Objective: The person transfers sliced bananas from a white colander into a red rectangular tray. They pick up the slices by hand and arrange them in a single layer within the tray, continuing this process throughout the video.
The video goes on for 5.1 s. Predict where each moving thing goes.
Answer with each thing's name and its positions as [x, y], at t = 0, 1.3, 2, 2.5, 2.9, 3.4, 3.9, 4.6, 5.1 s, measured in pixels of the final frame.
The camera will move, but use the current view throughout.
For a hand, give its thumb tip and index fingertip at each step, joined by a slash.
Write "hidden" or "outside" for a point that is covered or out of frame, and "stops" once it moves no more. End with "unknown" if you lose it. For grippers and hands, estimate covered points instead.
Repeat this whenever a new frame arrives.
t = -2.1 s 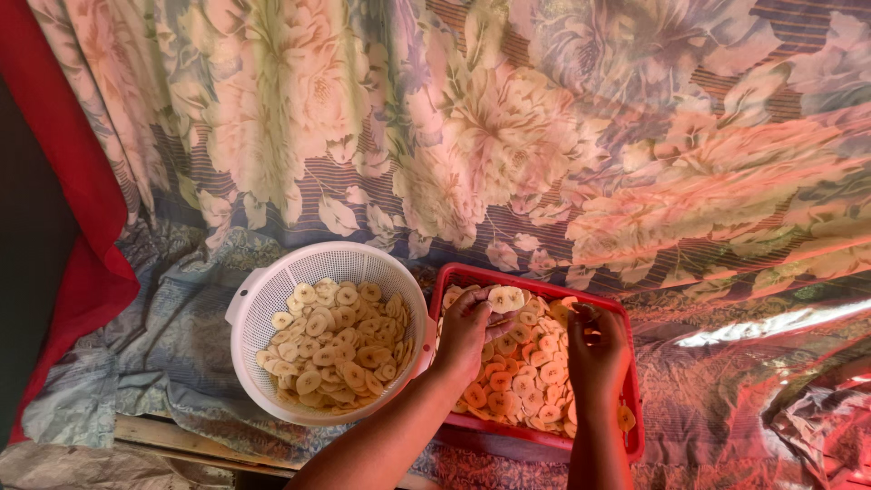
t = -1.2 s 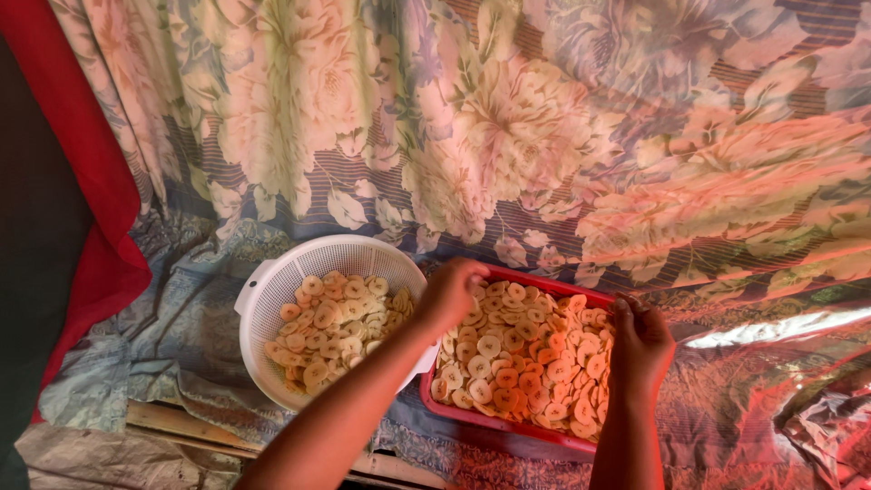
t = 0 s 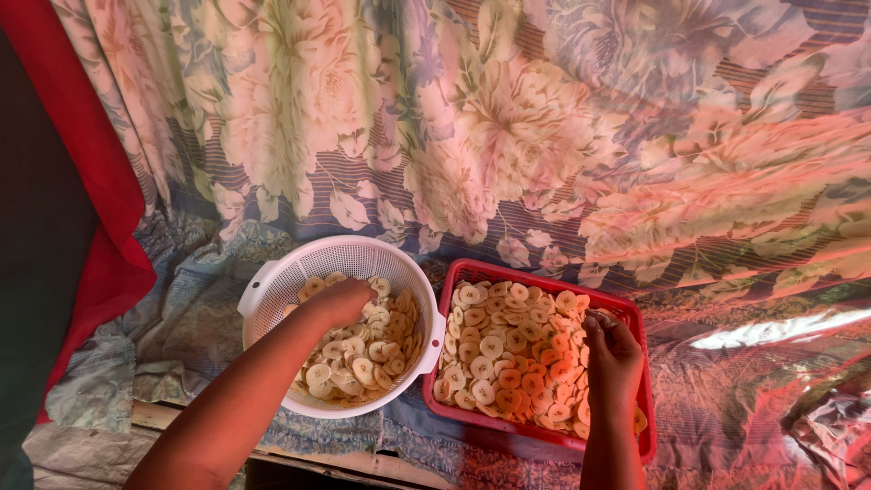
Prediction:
handful of banana slices: [362, 306] [492, 325] [479, 310] [480, 303] [478, 297] [482, 302] stops
left hand: [359, 318]/[375, 301] [488, 319]/[498, 308] [469, 315]/[481, 292] [472, 309]/[484, 290] [469, 300]/[484, 286] [472, 309]/[485, 290] [482, 313]/[489, 291] [479, 309]/[488, 286] [484, 317]/[489, 292]
right hand: [594, 321]/[590, 313] [514, 295]/[512, 292] [490, 326]/[491, 306] [561, 313]/[567, 303] [474, 395]/[481, 369] [484, 380]/[493, 374] [518, 307]/[519, 300] [493, 323]/[496, 299] [508, 308]/[508, 302]

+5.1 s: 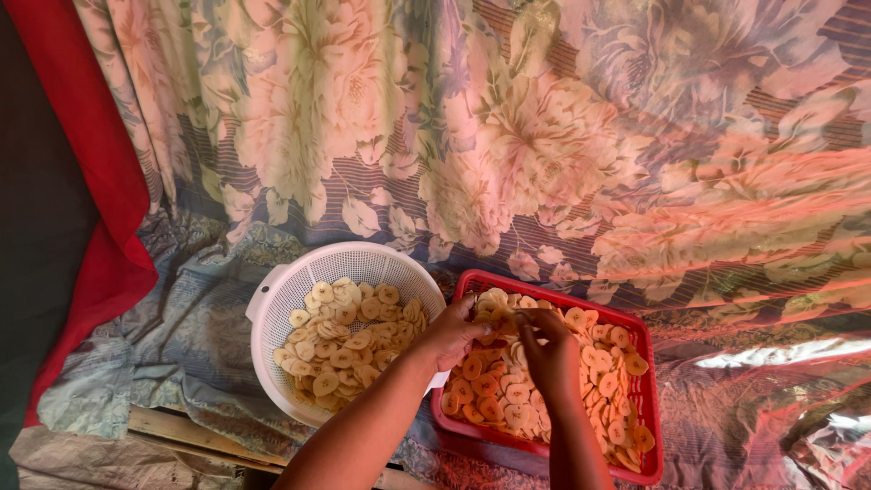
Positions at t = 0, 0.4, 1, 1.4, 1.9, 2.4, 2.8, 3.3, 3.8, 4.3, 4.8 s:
handful of banana slices: [494, 313] [495, 314] [495, 314] [490, 321] [494, 332] [492, 315] [488, 310] [491, 311] stops
left hand: [494, 326]/[499, 301] [502, 325]/[503, 307] [491, 317]/[495, 305] [494, 324]/[501, 308] [501, 332]/[510, 319] [479, 316]/[492, 295] [473, 306]/[485, 289] [478, 309]/[491, 293] [482, 307]/[494, 293] [480, 310]/[489, 298] [490, 323]/[498, 298]
right hand: [521, 319]/[520, 313] [526, 324]/[527, 311] [519, 327]/[519, 319] [565, 320]/[569, 324] [545, 321]/[544, 311] [494, 338]/[507, 326] [511, 328]/[515, 327] [491, 331]/[503, 317] [497, 328]/[505, 324] [526, 328]/[532, 322] [539, 323]/[543, 315]

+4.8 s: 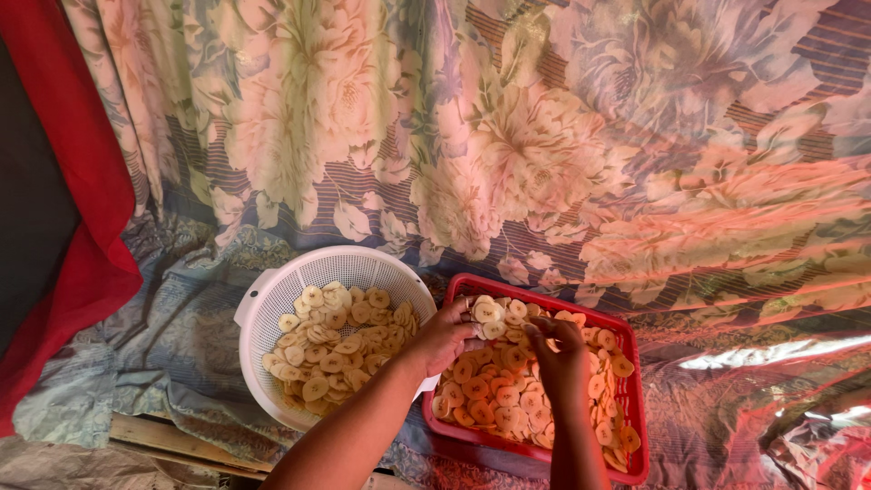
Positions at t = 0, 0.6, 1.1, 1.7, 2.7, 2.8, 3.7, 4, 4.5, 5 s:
left hand: [481, 326]/[489, 301] [483, 333]/[493, 302] [486, 334]/[493, 307] [490, 336]/[497, 305] [492, 336]/[504, 338] [490, 335]/[502, 340] [481, 326]/[490, 330] [480, 327]/[496, 324] [486, 328]/[499, 322] [490, 341]/[497, 315]
right hand: [529, 326]/[533, 318] [522, 333]/[526, 321] [504, 336]/[509, 332] [503, 342]/[507, 336] [496, 341]/[496, 317] [496, 342]/[495, 317] [503, 340]/[508, 323] [506, 346]/[508, 332] [508, 353]/[505, 339] [516, 359]/[510, 349]

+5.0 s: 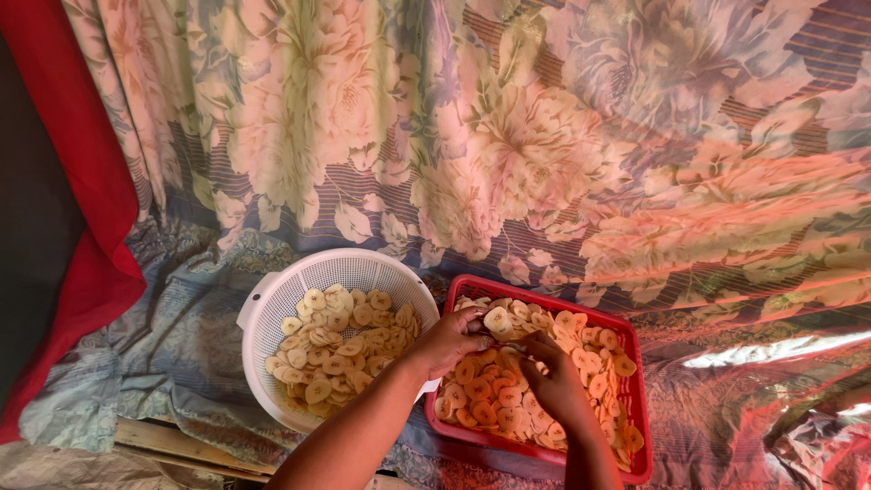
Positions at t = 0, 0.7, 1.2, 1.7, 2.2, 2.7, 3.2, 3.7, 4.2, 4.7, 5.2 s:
handful of banana slices: hidden hidden hidden [330, 310] [335, 308] [347, 289] [455, 310] [471, 318] [476, 319] [480, 317] [478, 309]
left hand: [490, 341]/[497, 315] [490, 350]/[503, 336] [505, 318]/[502, 313] [338, 298]/[351, 290] [331, 314]/[341, 293] [350, 296]/[352, 280] [456, 312]/[458, 300] [474, 325]/[472, 307] [483, 332]/[481, 306] [484, 329]/[483, 307] [483, 318]/[485, 303]
right hand: [516, 359]/[510, 349] [524, 325]/[522, 317] [552, 321]/[546, 314] [562, 330]/[558, 325] [550, 334]/[544, 328] [527, 336]/[522, 336] [474, 341]/[483, 316] [520, 356]/[525, 351] [503, 342]/[510, 323] [506, 343]/[509, 329] [575, 335]/[571, 320]

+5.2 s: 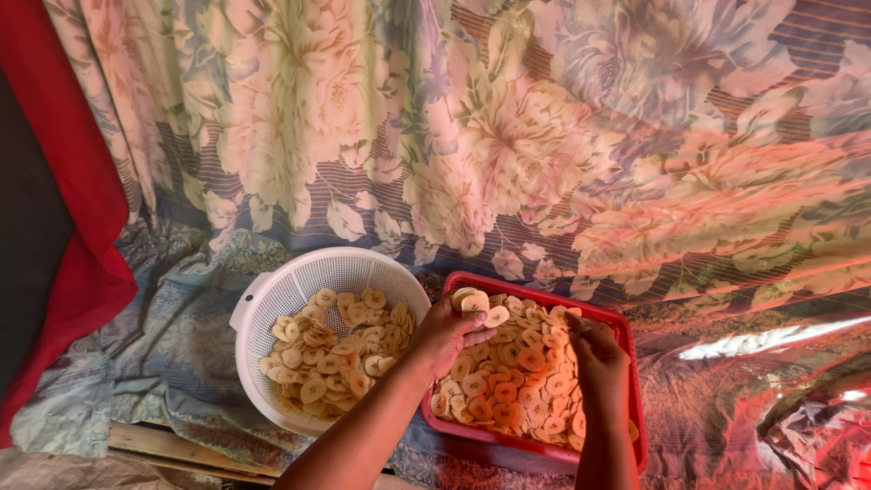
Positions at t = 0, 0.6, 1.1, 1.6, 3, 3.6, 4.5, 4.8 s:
handful of banana slices: [476, 305] [483, 299] [502, 309] [484, 302] [500, 315] [496, 320] [497, 333] [501, 335]
left hand: [482, 314]/[483, 299] [487, 308]/[495, 295] [501, 328]/[508, 303] [472, 306]/[489, 299] [486, 320]/[498, 320] [482, 327]/[495, 326] [491, 335]/[502, 335] [490, 337]/[504, 339]
right hand: [572, 330]/[569, 315] [544, 322]/[540, 320] [505, 320]/[516, 307] [529, 332]/[522, 314] [523, 328]/[518, 323] [508, 343]/[510, 323] [507, 354]/[504, 335] [507, 357]/[509, 334]

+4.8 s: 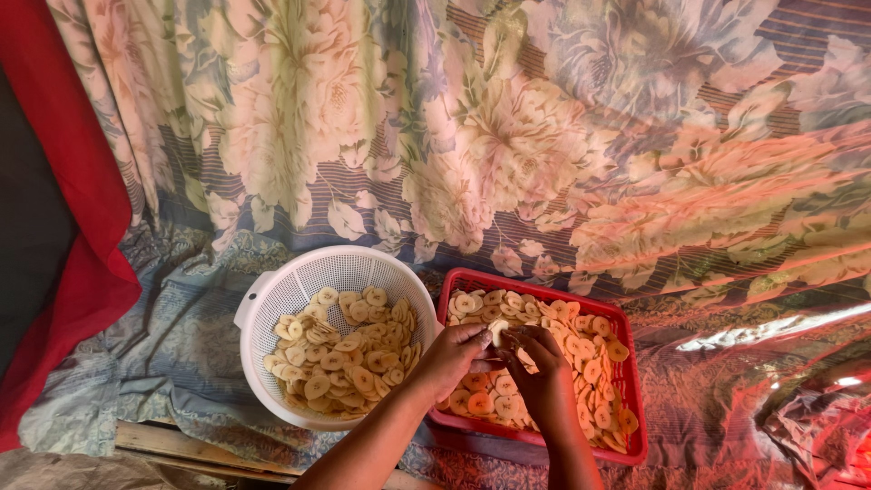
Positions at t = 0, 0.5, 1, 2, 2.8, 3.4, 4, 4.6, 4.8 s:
handful of banana slices: [498, 332] [507, 329] [507, 323] [511, 324] [518, 339] hidden hidden hidden hidden
handful of banana slices: hidden hidden hidden hidden hidden [332, 326] [349, 298] [470, 314] [467, 313]
left hand: [488, 334]/[502, 336] [494, 324]/[505, 331] [497, 319]/[506, 319] [500, 330]/[509, 327] [505, 338]/[509, 332] [326, 342]/[334, 328] [349, 296]/[355, 282] [464, 315]/[468, 297] [466, 318]/[469, 301]
right hand: [504, 353]/[506, 331] [527, 335]/[526, 328] [510, 349]/[519, 324] [515, 343]/[518, 324] [571, 340]/[571, 330] [581, 342]/[576, 337] [543, 339]/[538, 335] [493, 340]/[490, 324] [522, 340]/[519, 336]

